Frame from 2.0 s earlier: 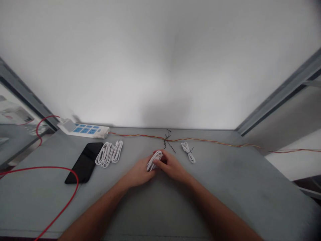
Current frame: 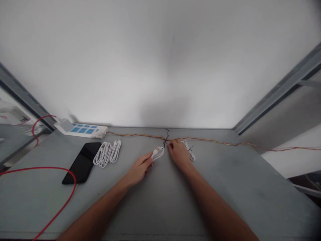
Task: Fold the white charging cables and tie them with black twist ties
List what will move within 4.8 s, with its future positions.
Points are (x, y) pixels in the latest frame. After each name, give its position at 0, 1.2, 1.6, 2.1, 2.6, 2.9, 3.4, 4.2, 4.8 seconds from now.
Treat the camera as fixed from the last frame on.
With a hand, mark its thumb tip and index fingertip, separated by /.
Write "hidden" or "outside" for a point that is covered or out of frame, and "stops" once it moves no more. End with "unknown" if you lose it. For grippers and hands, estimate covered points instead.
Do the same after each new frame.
white charging cable: (156, 155) (154, 153) (154, 153) (155, 158) (153, 160) (153, 158) (170, 153) (183, 147) (183, 147)
white charging cable: (115, 151) (115, 151) (115, 151) (115, 151) (115, 151) (115, 151) (115, 145) (153, 158) (152, 156)
black twist tie: (169, 144) (155, 157) (154, 157) (157, 157) (154, 159) (154, 160) (169, 153) hidden hidden
left hand: (155, 157)/(159, 157) (149, 157)/(154, 148) (151, 161)/(156, 150) (152, 161)/(158, 154) (151, 159)/(156, 153) (155, 160)/(152, 166) (131, 149)/(130, 143) (150, 159)/(151, 158) (149, 157)/(153, 156)
right hand: (169, 145)/(170, 145) (152, 154)/(149, 163) (151, 158)/(152, 165) (158, 157)/(159, 163) (156, 160)/(159, 168) (156, 159)/(159, 169) (172, 151)/(173, 156) (162, 158)/(159, 150) (175, 154)/(170, 149)

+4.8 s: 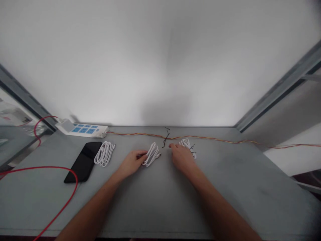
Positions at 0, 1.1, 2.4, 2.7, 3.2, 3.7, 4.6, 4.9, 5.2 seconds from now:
left hand: (149, 155)/(153, 155) (138, 144)/(138, 145) (126, 138)/(128, 140) (128, 136)/(130, 138) (140, 147)/(142, 145) (141, 147)/(141, 143) (144, 151)/(146, 148) stops
right hand: (176, 152)/(170, 147) (175, 136)/(174, 136) (160, 159)/(160, 161) (166, 146)/(164, 151) (165, 147)/(161, 144) (164, 153)/(161, 151) stops

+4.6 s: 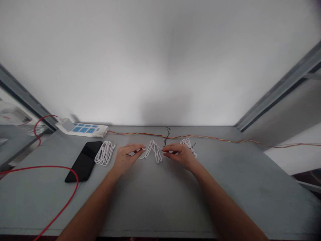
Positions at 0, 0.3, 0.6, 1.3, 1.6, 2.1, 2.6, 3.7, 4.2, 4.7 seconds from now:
left hand: (144, 150)/(146, 147) (145, 151)/(147, 148) (145, 151)/(147, 148) (145, 150)/(147, 148) (145, 151)/(147, 148) (144, 150)/(147, 148) (145, 151)/(147, 148) (148, 159)/(144, 153) (149, 150)/(137, 149) (149, 149)/(145, 141)
right hand: (164, 153)/(160, 152) (163, 153)/(160, 152) (163, 153)/(160, 152) (164, 153)/(160, 151) (164, 152)/(160, 151) (164, 152)/(160, 151) (164, 152)/(160, 151) (158, 156)/(164, 152) (157, 153)/(168, 148) (159, 149)/(168, 147)

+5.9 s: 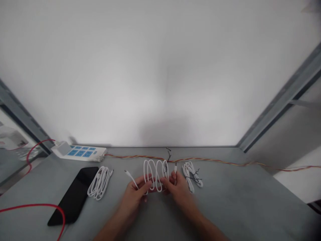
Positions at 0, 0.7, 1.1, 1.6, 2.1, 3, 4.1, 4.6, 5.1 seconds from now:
white charging cable: (155, 174) (152, 172) (152, 173) (153, 173) (153, 171) (154, 172) (152, 178) (149, 180) (154, 189)
left hand: (153, 181)/(153, 175) (148, 177)/(148, 173) (149, 177)/(150, 171) (150, 177)/(145, 178) (150, 177)/(143, 179) (151, 177)/(144, 178) (153, 183)/(154, 177) (153, 179)/(155, 180) (164, 201)/(160, 180)
right hand: (161, 176)/(172, 178) (161, 173)/(172, 175) (158, 176)/(168, 176) (158, 177)/(170, 177) (165, 170)/(176, 174) (166, 171)/(178, 174) (160, 178)/(161, 171) (155, 185)/(160, 199) (156, 189)/(150, 188)

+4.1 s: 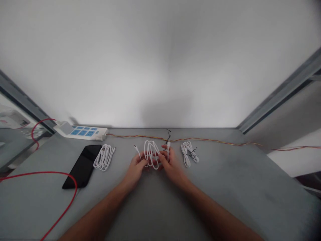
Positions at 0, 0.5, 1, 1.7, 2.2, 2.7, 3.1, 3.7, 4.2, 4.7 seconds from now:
white charging cable: (151, 155) (148, 157) (153, 163) (160, 160) (146, 152) (150, 153) (152, 154) (157, 157) stops
black twist tie: (167, 143) (167, 143) (167, 143) (167, 143) (167, 143) (167, 149) (167, 152) (160, 159) (156, 161) (154, 161)
left hand: (152, 159)/(153, 154) (152, 156)/(154, 157) (162, 173)/(159, 157) (159, 169)/(161, 161) (145, 156)/(148, 162) (148, 156)/(153, 157) (150, 158)/(154, 161) (155, 159)/(160, 164) (155, 160)/(155, 169) (154, 159)/(155, 169)
right hand: (159, 154)/(160, 149) (154, 160)/(158, 172) (155, 164)/(149, 163) (155, 159)/(158, 162) (161, 159)/(161, 149) (170, 154)/(172, 154) (172, 152)/(172, 154) (158, 159)/(156, 163) (156, 163)/(156, 168) (155, 164)/(154, 169)

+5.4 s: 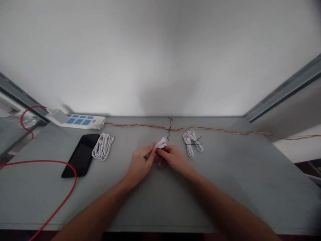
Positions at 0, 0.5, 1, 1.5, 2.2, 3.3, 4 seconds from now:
white charging cable: (159, 146) (160, 145) (161, 145) (160, 144) (162, 143) (180, 145) (180, 145)
white charging cable: (106, 147) (106, 147) (106, 147) (106, 147) (106, 147) (140, 148) (146, 154)
black twist tie: (156, 150) (158, 149) (159, 148) (161, 146) (161, 144) (182, 149) (182, 149)
left hand: (154, 149)/(158, 143) (154, 153)/(157, 145) (155, 155)/(161, 145) (156, 154)/(160, 142) (158, 153)/(159, 141) (142, 146)/(142, 143) (145, 149)/(148, 149)
right hand: (153, 149)/(156, 156) (157, 143)/(155, 154) (155, 148)/(157, 155) (156, 146)/(158, 154) (160, 145)/(162, 151) (157, 153)/(154, 151) (158, 153)/(157, 152)

